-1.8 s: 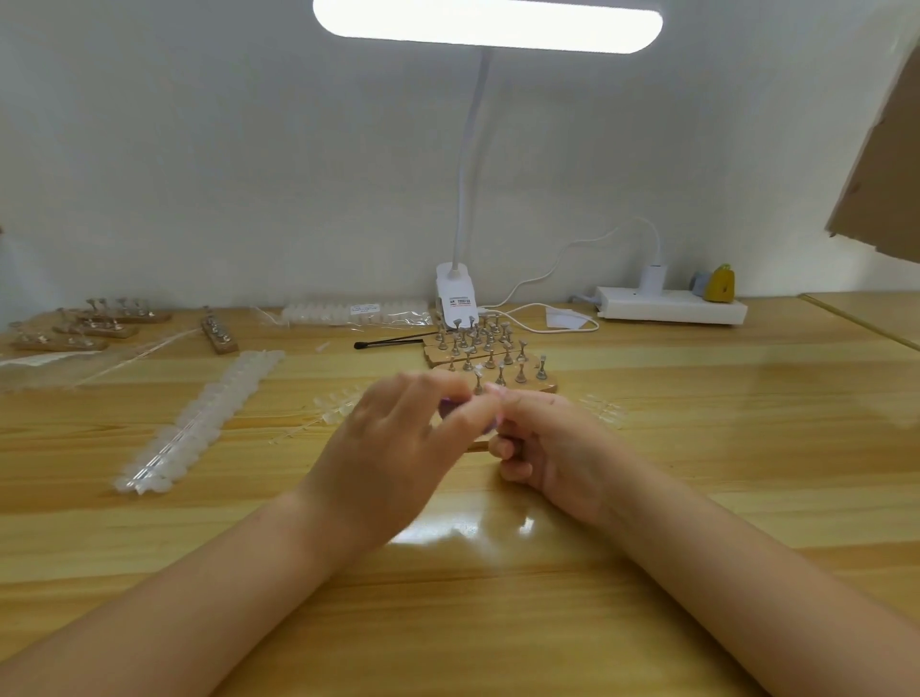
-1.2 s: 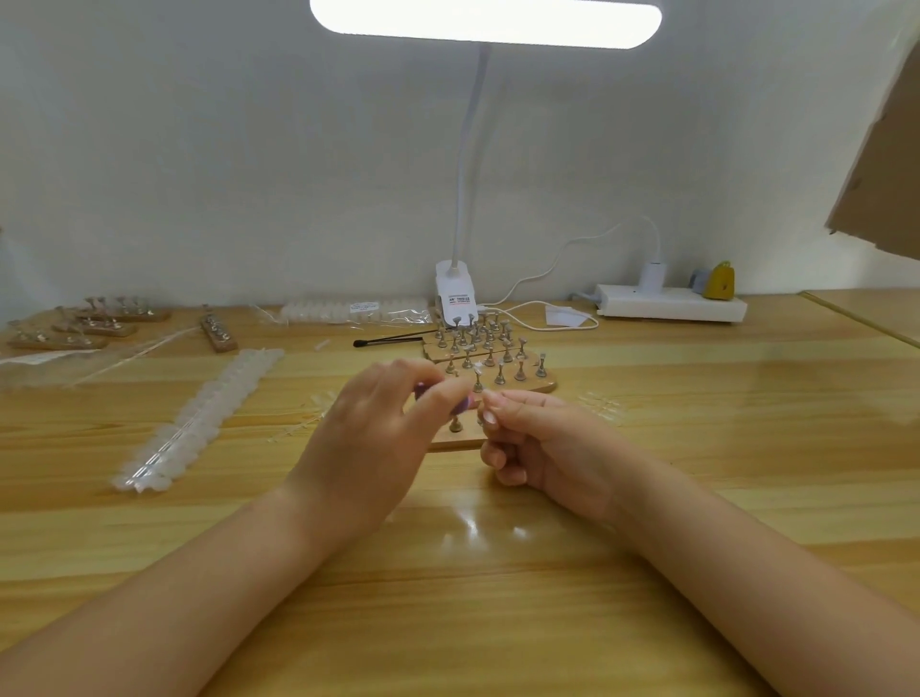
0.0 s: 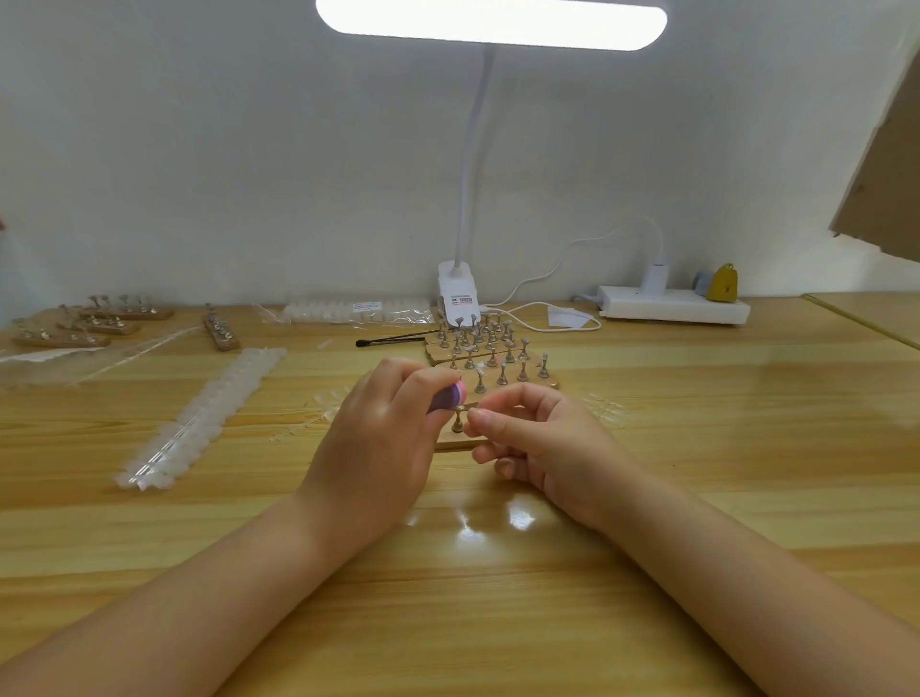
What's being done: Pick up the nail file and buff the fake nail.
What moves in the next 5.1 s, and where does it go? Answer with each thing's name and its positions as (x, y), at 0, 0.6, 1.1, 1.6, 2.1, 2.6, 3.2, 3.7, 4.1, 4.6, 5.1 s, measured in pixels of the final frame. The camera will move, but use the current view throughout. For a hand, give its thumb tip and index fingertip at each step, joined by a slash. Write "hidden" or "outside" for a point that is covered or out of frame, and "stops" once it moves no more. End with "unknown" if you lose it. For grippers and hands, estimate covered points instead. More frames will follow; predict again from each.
pink and purple nail buffer: (448, 397) (456, 404) (449, 403) (472, 406) (457, 401) (476, 413) (485, 427) (477, 415) (483, 431) (502, 439) (463, 408)
clear fake nail: (466, 408) (475, 404) (478, 404) (480, 402) (483, 400) hidden hidden hidden hidden hidden (480, 401)
left hand: (439, 409)/(449, 379) (456, 410)/(460, 381) (453, 409)/(454, 381) (467, 409)/(477, 377) (462, 411)/(464, 377) (474, 418)/(478, 391) (476, 424)/(490, 399) (467, 417)/(478, 394) (470, 429)/(495, 413) (481, 433)/(505, 412) (453, 407)/(468, 382)
right hand: (470, 424)/(474, 415) (471, 412)/(460, 415) (479, 399)/(478, 418) (483, 396)/(480, 412) (486, 396)/(482, 414) (483, 405)/(484, 421) (480, 415)/(480, 433) (477, 410)/(482, 430) (474, 403)/(471, 425) (473, 411)/(472, 431) (479, 401)/(488, 429)

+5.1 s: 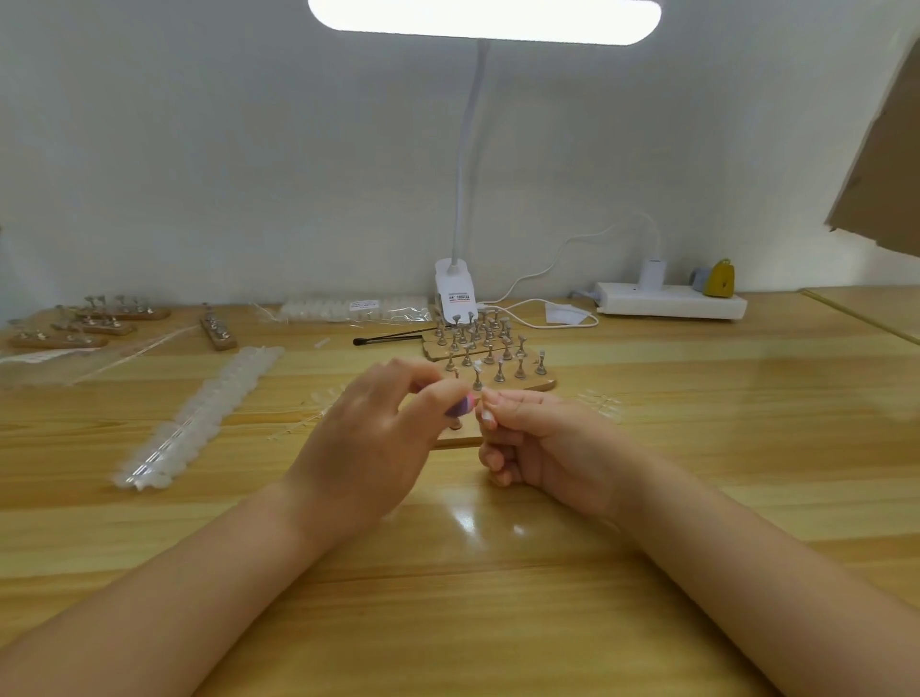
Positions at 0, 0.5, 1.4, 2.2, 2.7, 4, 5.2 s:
pink and purple nail buffer: (460, 405) (457, 400) (471, 419) (482, 422) (467, 411) (460, 400) (431, 377)
left hand: (450, 404)/(465, 379) (450, 406)/(462, 371) (466, 423)/(483, 402) (468, 423)/(491, 404) (464, 414)/(469, 387) (457, 398)/(450, 384) (429, 375)/(424, 366)
right hand: (476, 398)/(485, 425) (476, 397)/(483, 428) (475, 394)/(487, 414) (476, 402)/(467, 425) (478, 399)/(481, 421) (489, 390)/(487, 400) (481, 399)/(482, 415)

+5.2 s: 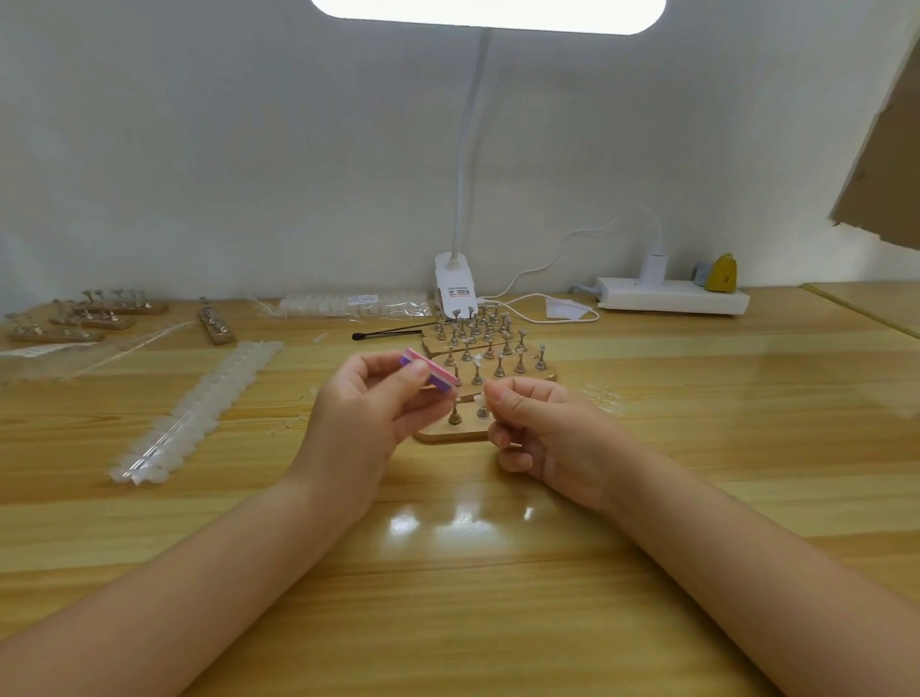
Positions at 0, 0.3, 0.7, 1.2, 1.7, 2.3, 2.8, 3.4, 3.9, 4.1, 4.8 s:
pink and purple nail buffer: (430, 371) (448, 389) (426, 375) (431, 392) (440, 395) (456, 404) (456, 403) (454, 406) (454, 395) (461, 389) (461, 388)
clear fake nail: (482, 391) (480, 390) (477, 396) (473, 398) (465, 403) (476, 391) (485, 393) (489, 393) (483, 392) stops
left hand: (428, 369)/(423, 360) (445, 383)/(438, 374) (423, 367)/(415, 362) (432, 380)/(434, 383) (437, 380)/(433, 378) (456, 403)/(455, 383) (456, 401)/(457, 380) (456, 402)/(457, 381) (465, 403)/(453, 377) (472, 401)/(464, 373) (462, 401)/(467, 370)
right hand: (481, 393)/(481, 409) (482, 395)/(480, 412) (478, 400)/(476, 416) (473, 402)/(477, 419) (468, 407)/(472, 425) (473, 388)/(469, 406) (485, 384)/(480, 401) (495, 371)/(484, 397) (482, 391)/(481, 396) (476, 393)/(470, 406) (487, 378)/(482, 393)

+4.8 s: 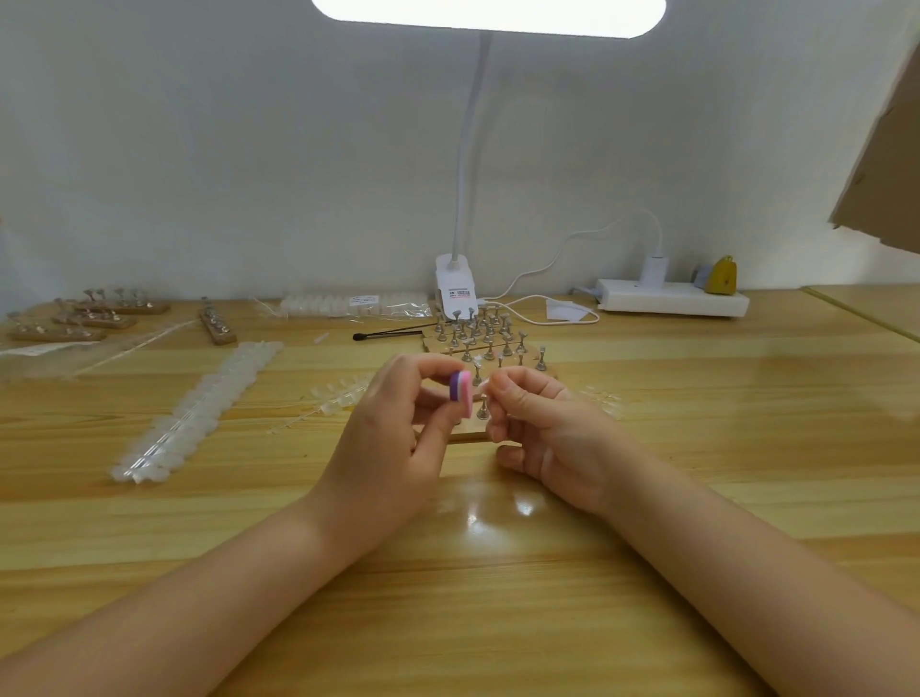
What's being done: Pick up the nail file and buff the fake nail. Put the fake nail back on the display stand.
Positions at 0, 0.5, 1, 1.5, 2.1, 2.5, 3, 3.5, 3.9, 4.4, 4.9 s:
pink and purple nail buffer: (461, 389) (462, 397) (482, 415) (467, 405) (383, 402) hidden hidden hidden hidden hidden hidden
clear fake nail: (480, 387) hidden hidden hidden (488, 393) (502, 381) (517, 368) (512, 396) (518, 394) stops
left hand: (462, 401)/(467, 371) (470, 404)/(470, 377) (479, 414)/(488, 392) (458, 403)/(468, 380) (384, 390)/(375, 373) (489, 432)/(483, 406) (432, 403)/(423, 388) (411, 385)/(398, 371) (433, 397)/(422, 380) (437, 401)/(425, 387) (471, 420)/(456, 412)
right hand: (487, 380)/(482, 394) (480, 393)/(480, 407) (484, 399)/(489, 413) (479, 397)/(489, 415) (484, 380)/(489, 406) (471, 400)/(458, 430) (517, 364)/(520, 395) (505, 404)/(515, 419) (508, 394)/(520, 416) (508, 392)/(512, 395) (520, 396)/(519, 402)

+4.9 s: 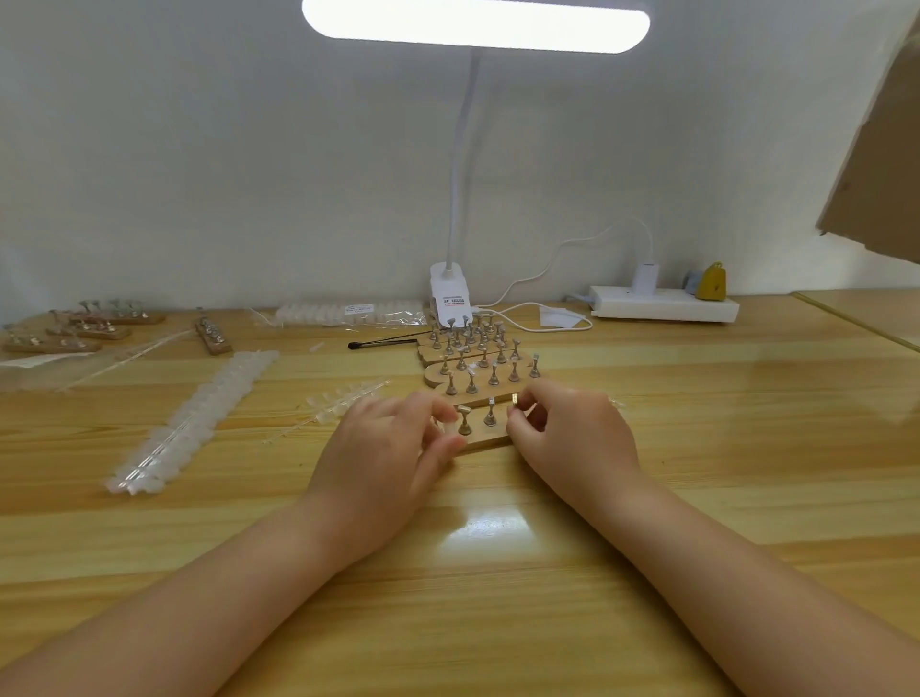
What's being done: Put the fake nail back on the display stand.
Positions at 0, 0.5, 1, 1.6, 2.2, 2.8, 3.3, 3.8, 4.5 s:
clear fake nail: (513, 398) (460, 409) (455, 413) (453, 409) (459, 413) (462, 415) (499, 389) (505, 399) (506, 393)
clear plastic sprue of nail tips: (592, 408) (592, 408) (592, 408) (592, 408) (592, 408) (592, 408) (592, 408) (592, 408) (567, 411)
left hand: (465, 428)/(451, 420) (466, 424)/(456, 406) (466, 425)/(469, 403) (463, 417)/(464, 402) (477, 425)/(475, 402) (462, 417)/(457, 440) (454, 419)/(459, 429) (449, 436)/(460, 435) (449, 440)/(468, 428)
right hand: (513, 403)/(513, 409) (461, 427)/(466, 424) (465, 425)/(460, 423) (463, 420)/(461, 421) (472, 421)/(468, 427) (475, 421)/(468, 426) (494, 399)/(500, 409) (502, 395)/(504, 406) (579, 370)/(587, 379)

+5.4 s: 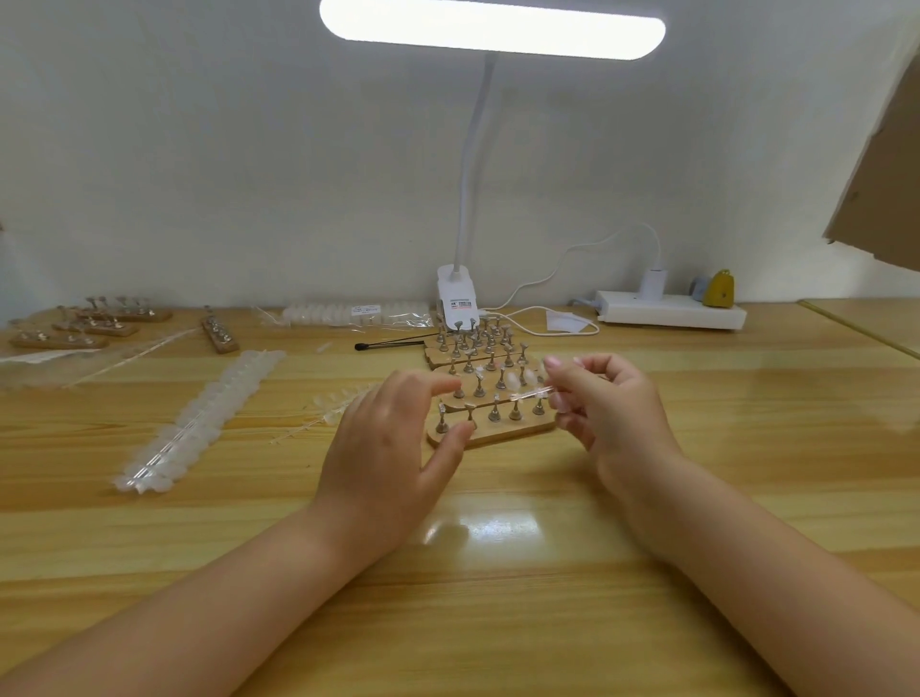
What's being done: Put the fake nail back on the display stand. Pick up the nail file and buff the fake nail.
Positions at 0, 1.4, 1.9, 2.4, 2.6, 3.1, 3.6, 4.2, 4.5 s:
pink and purple nail buffer: hidden hidden hidden hidden hidden hidden (427, 384) (460, 402) (467, 405)
clear plastic sprue of nail tips: (529, 391) (520, 387) (604, 424) stops
clear fake nail: hidden (463, 398) (466, 408) (461, 409) (469, 409) (471, 405) (487, 396) stops
left hand: (470, 419)/(460, 385) (453, 394)/(458, 396) (463, 417)/(463, 426) (460, 423)/(466, 429) (467, 426)/(478, 419) (447, 417)/(460, 390) (434, 391)/(433, 377) (456, 412)/(460, 388) (462, 417)/(470, 385)
right hand: (544, 365)/(564, 369) (536, 361)/(558, 373) (582, 384)/(604, 366) (456, 410)/(442, 442) (468, 406)/(456, 432) (473, 401)/(475, 419) (489, 390)/(481, 405) stops

